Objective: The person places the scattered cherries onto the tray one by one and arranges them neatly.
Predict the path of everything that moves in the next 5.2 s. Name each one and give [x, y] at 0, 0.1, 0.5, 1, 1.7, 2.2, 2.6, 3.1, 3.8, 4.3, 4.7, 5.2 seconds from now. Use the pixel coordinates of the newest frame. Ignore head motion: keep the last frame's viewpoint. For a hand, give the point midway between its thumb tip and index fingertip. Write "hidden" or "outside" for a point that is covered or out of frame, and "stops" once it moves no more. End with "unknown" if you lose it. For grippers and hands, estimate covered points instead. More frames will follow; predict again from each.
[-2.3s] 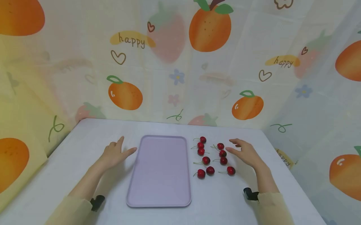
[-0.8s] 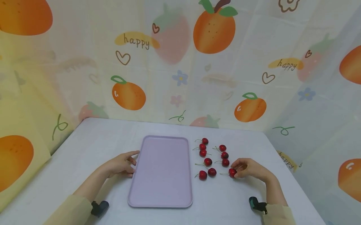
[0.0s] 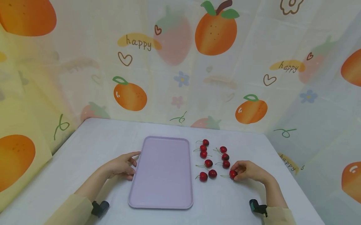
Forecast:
red cherry: [233, 174] [233, 174] [233, 174] [232, 170] [226, 160] [216, 152] [209, 148] [199, 143] [184, 138] [174, 137] [167, 138] [162, 140]
right hand: [228, 174] [229, 174] [228, 173] [228, 170] [222, 160] [211, 152] [205, 148] [194, 144] [180, 140] [171, 138] [163, 139] [158, 140]

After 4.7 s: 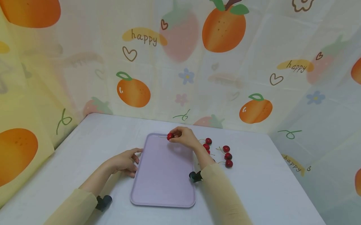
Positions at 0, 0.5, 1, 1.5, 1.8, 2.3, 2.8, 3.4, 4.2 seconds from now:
red cherry: [170, 136] [165, 138] [161, 139] [161, 140] stops
right hand: [166, 137] [160, 137] [158, 138] [158, 140] [158, 141] [158, 141] [158, 141] [159, 139] [173, 126]

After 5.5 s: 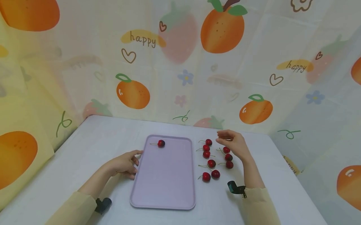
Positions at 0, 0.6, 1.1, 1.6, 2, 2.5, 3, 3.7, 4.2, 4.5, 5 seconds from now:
red cherry: [230, 165] [230, 165] [230, 165] [230, 165] [229, 165] [229, 165] [229, 165] [229, 164] [227, 161] [226, 158] [218, 153]
right hand: [213, 136] [224, 148] [226, 156] [228, 160] [226, 162] [225, 163] [224, 163] [224, 163] [223, 160] [222, 157] [214, 152]

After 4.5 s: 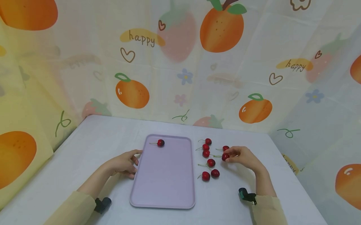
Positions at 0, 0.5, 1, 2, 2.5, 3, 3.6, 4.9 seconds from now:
red cherry: [225, 157] [217, 152] [210, 148] [190, 144] [180, 145] [171, 145] [161, 149] [159, 154]
right hand: [221, 156] [214, 152] [206, 148] [186, 143] [176, 145] [167, 144] [158, 148] [156, 153]

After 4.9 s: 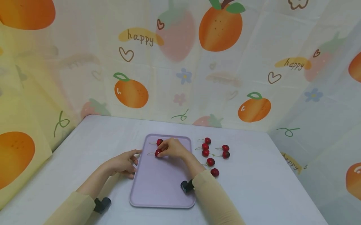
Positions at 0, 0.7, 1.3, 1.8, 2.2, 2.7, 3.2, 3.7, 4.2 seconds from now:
right hand: [155, 152] [155, 152] [156, 151] [163, 143] [173, 139] [189, 138] [207, 140] [218, 143] [222, 146]

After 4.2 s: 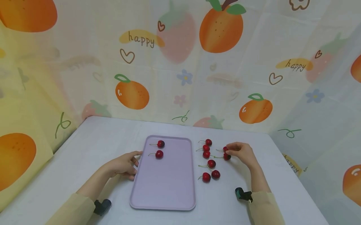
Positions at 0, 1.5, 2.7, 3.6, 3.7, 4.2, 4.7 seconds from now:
dark red cherry: [227, 157] [227, 157] [226, 156] [226, 151] [225, 149] [219, 146] [210, 143]
right hand: [223, 148] [223, 155] [222, 155] [222, 148] [221, 148] [215, 144] [207, 142]

